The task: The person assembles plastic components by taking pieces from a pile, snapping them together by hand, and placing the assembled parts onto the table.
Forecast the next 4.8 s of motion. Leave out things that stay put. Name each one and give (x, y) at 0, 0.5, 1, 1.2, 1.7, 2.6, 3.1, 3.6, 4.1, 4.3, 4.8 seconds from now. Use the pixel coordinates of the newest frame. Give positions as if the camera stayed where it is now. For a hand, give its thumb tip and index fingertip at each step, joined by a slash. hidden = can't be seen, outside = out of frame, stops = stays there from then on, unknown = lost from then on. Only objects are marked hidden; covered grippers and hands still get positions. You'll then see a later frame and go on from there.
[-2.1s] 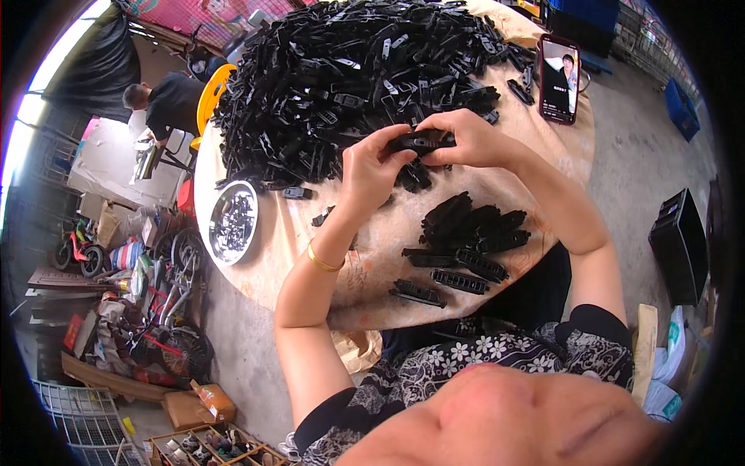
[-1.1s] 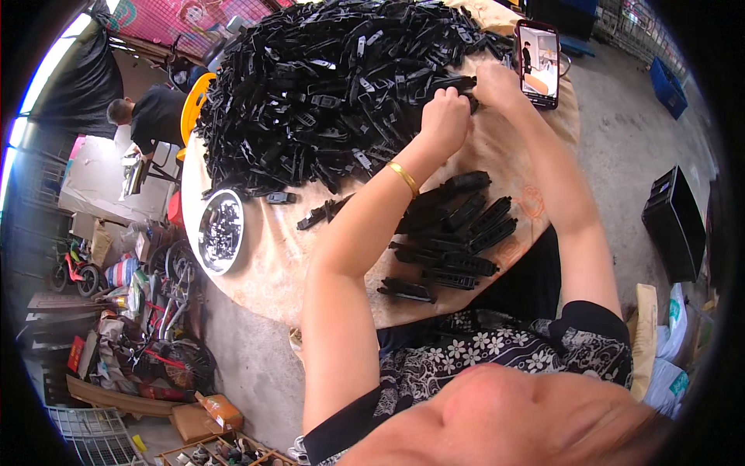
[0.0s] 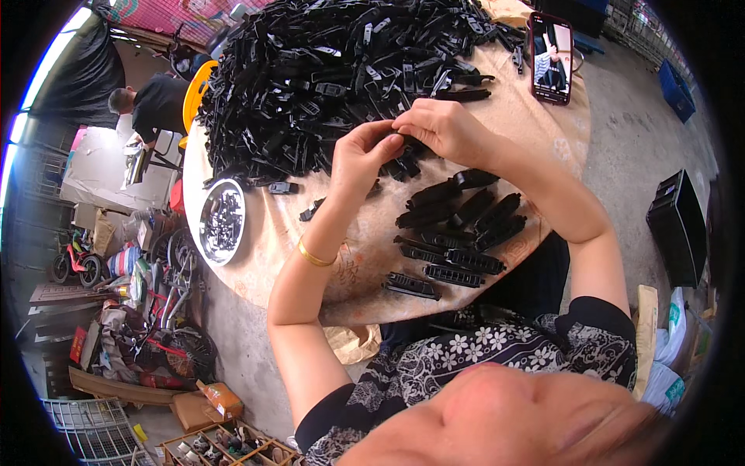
black plastic clip piece: (398, 132) (405, 128) (442, 205) (431, 213) hidden hidden hidden hidden hidden hidden hidden
black plastic clip piece: hidden hidden hidden hidden (384, 132) (387, 119) (407, 129) (457, 195) (472, 202) stops
black plastic clip piece: hidden hidden hidden hidden hidden hidden hidden hidden (443, 78) (431, 76) (400, 110)
left hand: (395, 135)/(396, 122) (397, 140)/(390, 119) (450, 213)/(460, 191) (415, 145)/(405, 120) (391, 129)/(384, 119) (396, 130)/(381, 107) (403, 144)/(390, 122) (450, 202)/(457, 185) (425, 142)/(437, 125) (432, 148)/(446, 129) (406, 132)/(391, 109)
right hand: (406, 130)/(399, 124) (417, 145)/(409, 120) (480, 78)/(478, 68) (469, 74)/(471, 66) (456, 124)/(441, 114) (405, 113)/(405, 119) (419, 144)/(402, 113) (444, 103)/(443, 90) (442, 84)/(431, 68) (440, 74)/(429, 58) (424, 112)/(406, 88)

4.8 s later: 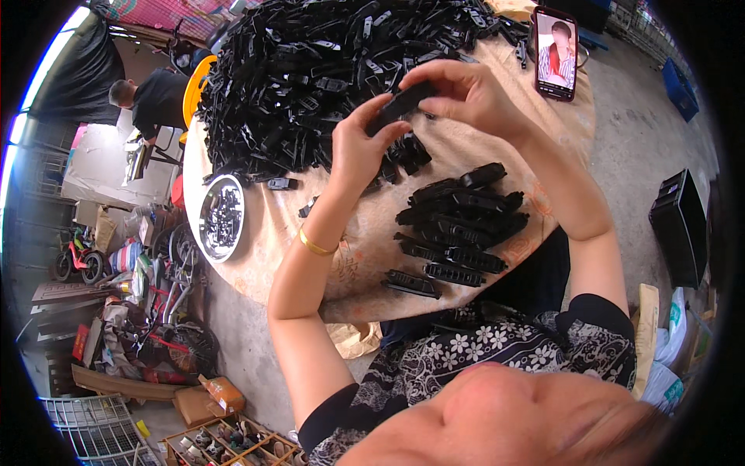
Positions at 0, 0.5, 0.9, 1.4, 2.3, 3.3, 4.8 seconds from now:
black plastic clip piece: (400, 105) (385, 123) (409, 130) (407, 130) hidden hidden hidden
left hand: (407, 127)/(392, 104) (394, 135)/(383, 105) (397, 148)/(394, 120) (403, 147)/(399, 121) (385, 138)/(378, 108) (388, 124)/(377, 108) (389, 155)/(392, 132)
right hand: (425, 107)/(406, 82) (415, 128)/(399, 113) (421, 146)/(405, 114) (420, 143)/(412, 115) (404, 121)/(406, 117) (408, 130)/(401, 108) (407, 143)/(405, 130)

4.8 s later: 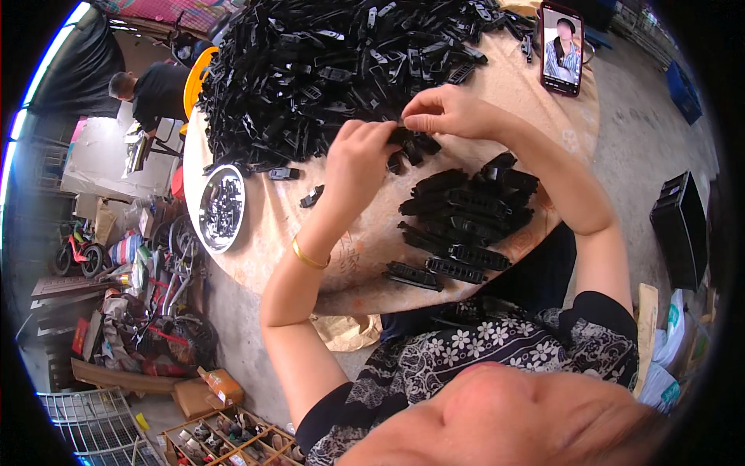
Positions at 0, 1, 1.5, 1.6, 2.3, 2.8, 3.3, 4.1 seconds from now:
black plastic clip piece: hidden (376, 137) (378, 140) (381, 142) (397, 141) (453, 191) hidden hidden
black plastic clip cover: hidden (418, 97) (402, 129) (400, 135) hidden hidden hidden hidden
black plastic clip piece: hidden hidden hidden hidden hidden hidden (387, 137) (350, 122)
left hand: (391, 146)/(395, 123) (372, 137)/(382, 132) (362, 129)/(380, 126) (363, 132)/(384, 129) (392, 152)/(384, 127) (436, 194)/(438, 181) (391, 142)/(390, 124) (371, 125)/(364, 113)
right hand: (409, 134)/(408, 121) (423, 94)/(409, 81) (406, 143)/(394, 124) (404, 147)/(390, 126) (411, 155)/(402, 127) (449, 89)/(431, 79) (436, 110)/(429, 108) (389, 150)/(384, 115)

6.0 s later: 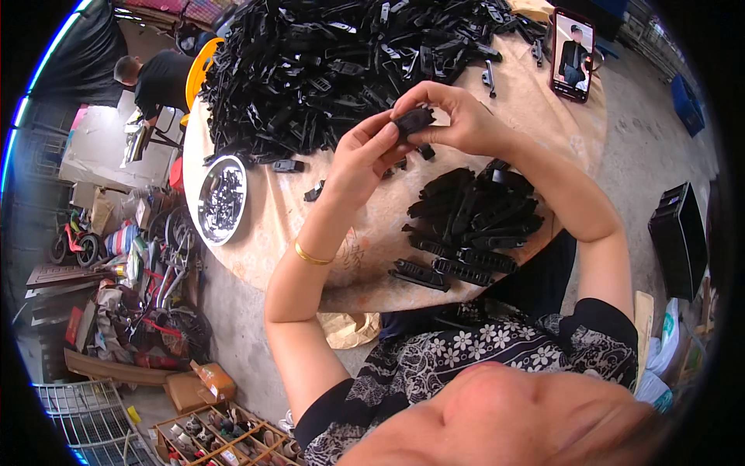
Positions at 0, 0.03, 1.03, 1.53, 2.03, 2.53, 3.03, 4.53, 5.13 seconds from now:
black plastic clip piece: (412, 121) (412, 121) (425, 138) hidden hidden hidden hidden hidden hidden
black plastic clip piece: hidden hidden hidden hidden (468, 82) (418, 106) (410, 97) hidden hidden
black plastic clip cover: hidden hidden hidden (482, 53) (482, 51) (445, 73) (419, 91) hidden hidden
black plastic clip cover: hidden hidden hidden hidden hidden hidden hidden (459, 74) (431, 76)
left hand: (388, 122)/(401, 113) (389, 123)/(400, 111) (423, 155)/(418, 130) (470, 97)/(483, 91) (476, 86)/(471, 70) (403, 106)/(397, 95) (382, 98)/(391, 90) (419, 129)/(424, 94) (411, 117)/(399, 106)
right hand: (413, 137)/(398, 109) (414, 141)/(399, 115) (440, 106)/(424, 93) (480, 53)/(486, 51) (483, 58)/(479, 41) (449, 78)/(433, 59) (424, 94)/(424, 92) (466, 85)/(472, 68) (421, 101)/(419, 89)

